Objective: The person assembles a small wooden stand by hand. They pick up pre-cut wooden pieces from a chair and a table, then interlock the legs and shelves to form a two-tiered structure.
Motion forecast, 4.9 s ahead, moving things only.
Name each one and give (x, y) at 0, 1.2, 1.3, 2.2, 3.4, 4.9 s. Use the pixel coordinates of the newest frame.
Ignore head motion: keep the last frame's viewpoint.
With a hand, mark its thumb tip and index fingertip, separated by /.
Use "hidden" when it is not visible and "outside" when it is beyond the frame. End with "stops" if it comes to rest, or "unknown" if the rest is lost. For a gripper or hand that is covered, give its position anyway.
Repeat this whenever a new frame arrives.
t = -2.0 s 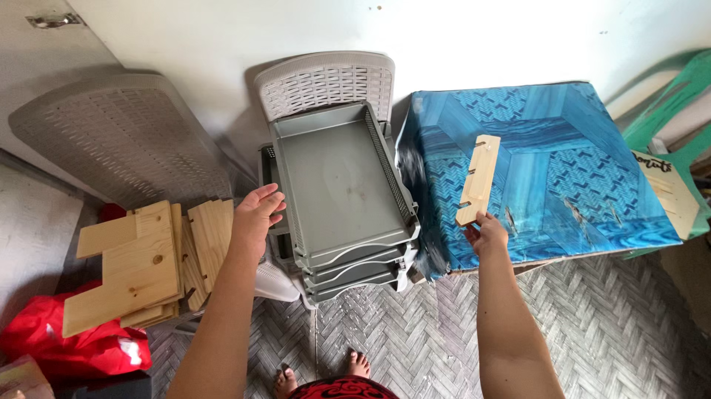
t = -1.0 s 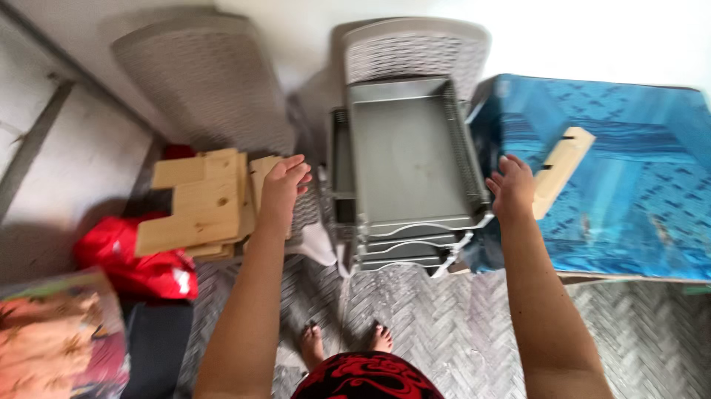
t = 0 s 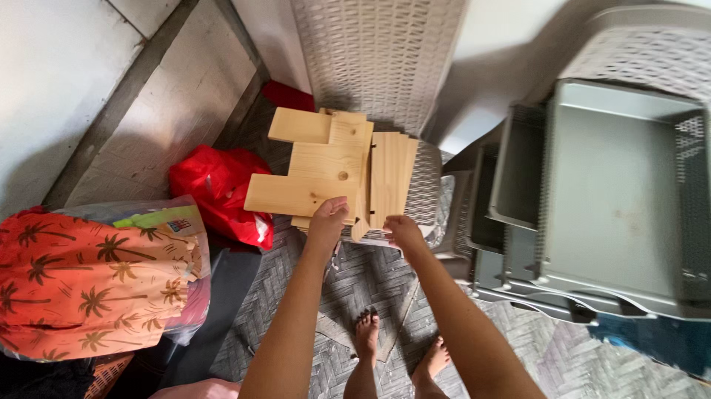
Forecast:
notched wooden leg with swivel brace: (364, 194) (370, 203) (371, 203) (379, 188) (449, 132) outside
left hand: (346, 208)/(346, 200) (334, 217)/(335, 212) (334, 218)/(336, 212) (350, 219)/(353, 213) (455, 190)/(455, 181) (655, 243)/(644, 214)
right hand: (388, 223)/(386, 221) (381, 238)/(369, 236) (383, 238)/(373, 235) (393, 239)/(382, 236) (471, 220)/(455, 221) outside

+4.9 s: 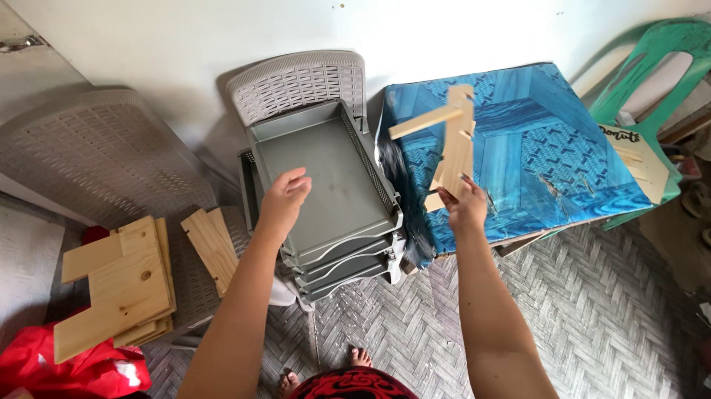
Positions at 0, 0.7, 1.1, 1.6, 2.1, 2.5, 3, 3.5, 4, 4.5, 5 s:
notched wooden leg with swivel brace: (458, 144) (486, 156) (483, 154) (483, 150) (470, 155) stops
slotted wooden shelf board: (210, 250) (210, 250) (210, 250) (210, 250) (210, 250) (210, 250) (210, 250) (222, 239) (208, 233) (205, 214) (327, 142)
left hand: (308, 183)/(302, 169) (295, 180)/(293, 167) (290, 183)/(287, 173) (273, 190)/(272, 180) (204, 236)/(202, 224) (178, 269)/(176, 259) (178, 286)/(179, 279) (182, 294)/(185, 289) (186, 284)/(187, 278) (198, 268)/(199, 259) (208, 240)/(211, 230)
right hand: (468, 183)/(464, 176) (486, 185)/(480, 179) (477, 185)/(475, 180) (471, 176)/(473, 173) (361, 151)/(364, 142) (252, 219)/(248, 213) (248, 262)/(260, 252) (248, 284)/(263, 258) (234, 268)/(246, 251) (251, 244)/(250, 239) (358, 206)/(361, 193)

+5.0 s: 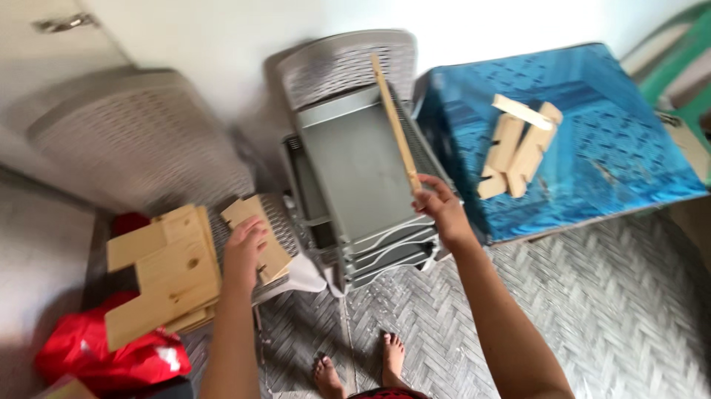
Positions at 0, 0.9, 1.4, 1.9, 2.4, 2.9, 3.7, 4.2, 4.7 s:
slotted wooden shelf board: (396, 124) (545, 152) (548, 154) (552, 160) stops
slotted wooden shelf board: (260, 235) (260, 235) (260, 235) (260, 235) (260, 235) (260, 235) (259, 229) (239, 223) (267, 177)
left hand: (258, 227)/(259, 217) (286, 202)/(284, 195) (279, 203)/(278, 198) (274, 206)/(273, 199) (232, 237)/(228, 227) (227, 257)/(223, 250) (230, 271)/(229, 266) (238, 259)/(236, 254) (282, 217)/(277, 208)
right hand: (419, 194)/(418, 180) (514, 186)/(535, 192) (505, 187)/(528, 194) (486, 155)/(505, 146) (373, 164)/(382, 144) (276, 239)/(277, 219) (281, 275)/(292, 248) (261, 263)/(275, 245) (291, 249)/(305, 222)

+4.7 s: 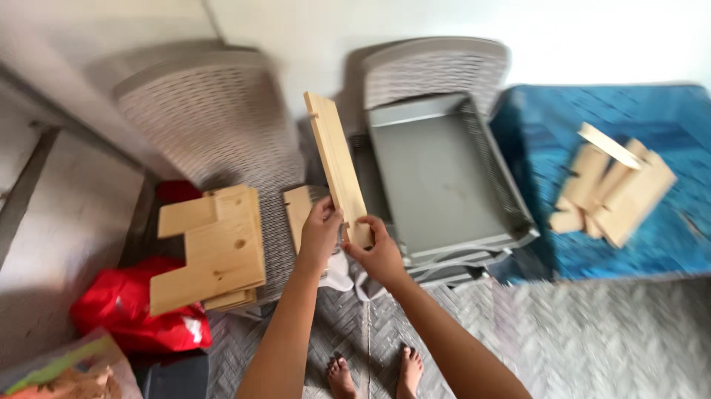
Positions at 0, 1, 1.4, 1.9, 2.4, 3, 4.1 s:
slotted wooden shelf board: (338, 168) (684, 230) (679, 241) (663, 238) (671, 231) (660, 238) (660, 238)
slotted wooden shelf board: (299, 217) (299, 217) (299, 217) (299, 217) (299, 217) (299, 217) (318, 226)
left hand: (340, 211)/(336, 200) (571, 237)/(566, 218) (576, 221)/(568, 203) (542, 205)/(530, 190) (507, 201)/(496, 186) (353, 203)/(343, 190) (283, 270)/(278, 263)
right hand: (344, 247)/(362, 221) (605, 275)/(631, 277) (620, 264)/(641, 274) (603, 260)/(631, 270) (606, 247)/(628, 247) (468, 195)/(479, 178) (314, 275)/(328, 251)

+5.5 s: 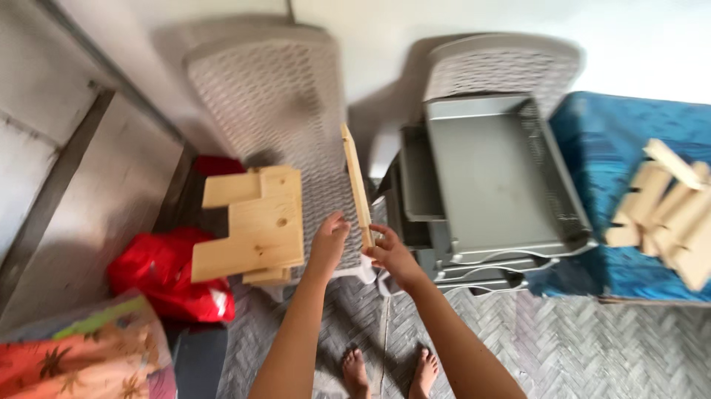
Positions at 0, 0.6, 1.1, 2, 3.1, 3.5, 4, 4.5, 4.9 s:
slotted wooden shelf board: (358, 188) (514, 194) (705, 275) outside outside outside outside outside outside
left hand: (345, 226)/(340, 216) (482, 236)/(476, 213) (610, 301)/(610, 267) outside (694, 315)/(696, 309) (701, 301)/(693, 289) (665, 254)/(657, 246) (621, 215)/(615, 205) (619, 225)/(601, 209)
right hand: (365, 251)/(371, 228) (473, 273)/(484, 240) (591, 331)/(606, 299) outside outside outside outside outside outside

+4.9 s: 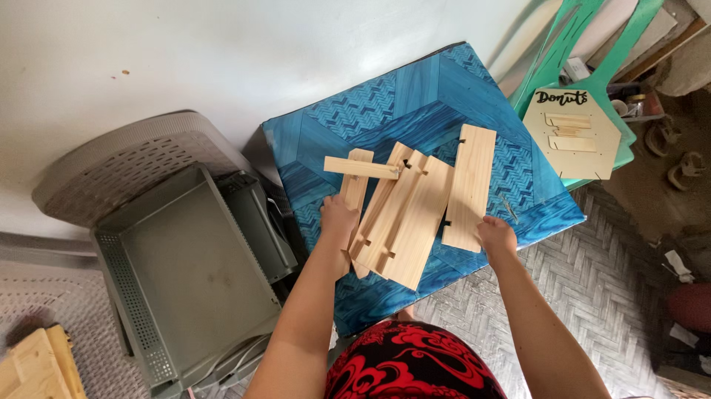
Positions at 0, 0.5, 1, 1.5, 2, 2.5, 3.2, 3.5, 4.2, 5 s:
notched wooden leg with swivel brace: (351, 197) (347, 198) (335, 210) (305, 210) (349, 152) (390, 123) (408, 126) (390, 128) (381, 137) (313, 169)
left hand: (357, 212)/(341, 201) (347, 215)/(332, 206) (333, 213)/(320, 208) (300, 211)/(283, 207) (339, 165)/(322, 151) (352, 142)/(341, 117) (374, 141)/(363, 125) (381, 125)/(370, 112) (384, 142)/(386, 127) (318, 150)/(315, 137)
right hand: (480, 226)/(484, 220) (474, 208)/(476, 203) (465, 201)/(466, 197) (449, 195)/(446, 193) (393, 186)/(392, 175) (407, 177)/(404, 158) (426, 170)/(422, 147) (419, 172)/(401, 152) (412, 156)/(421, 130) (385, 162)/(386, 147)

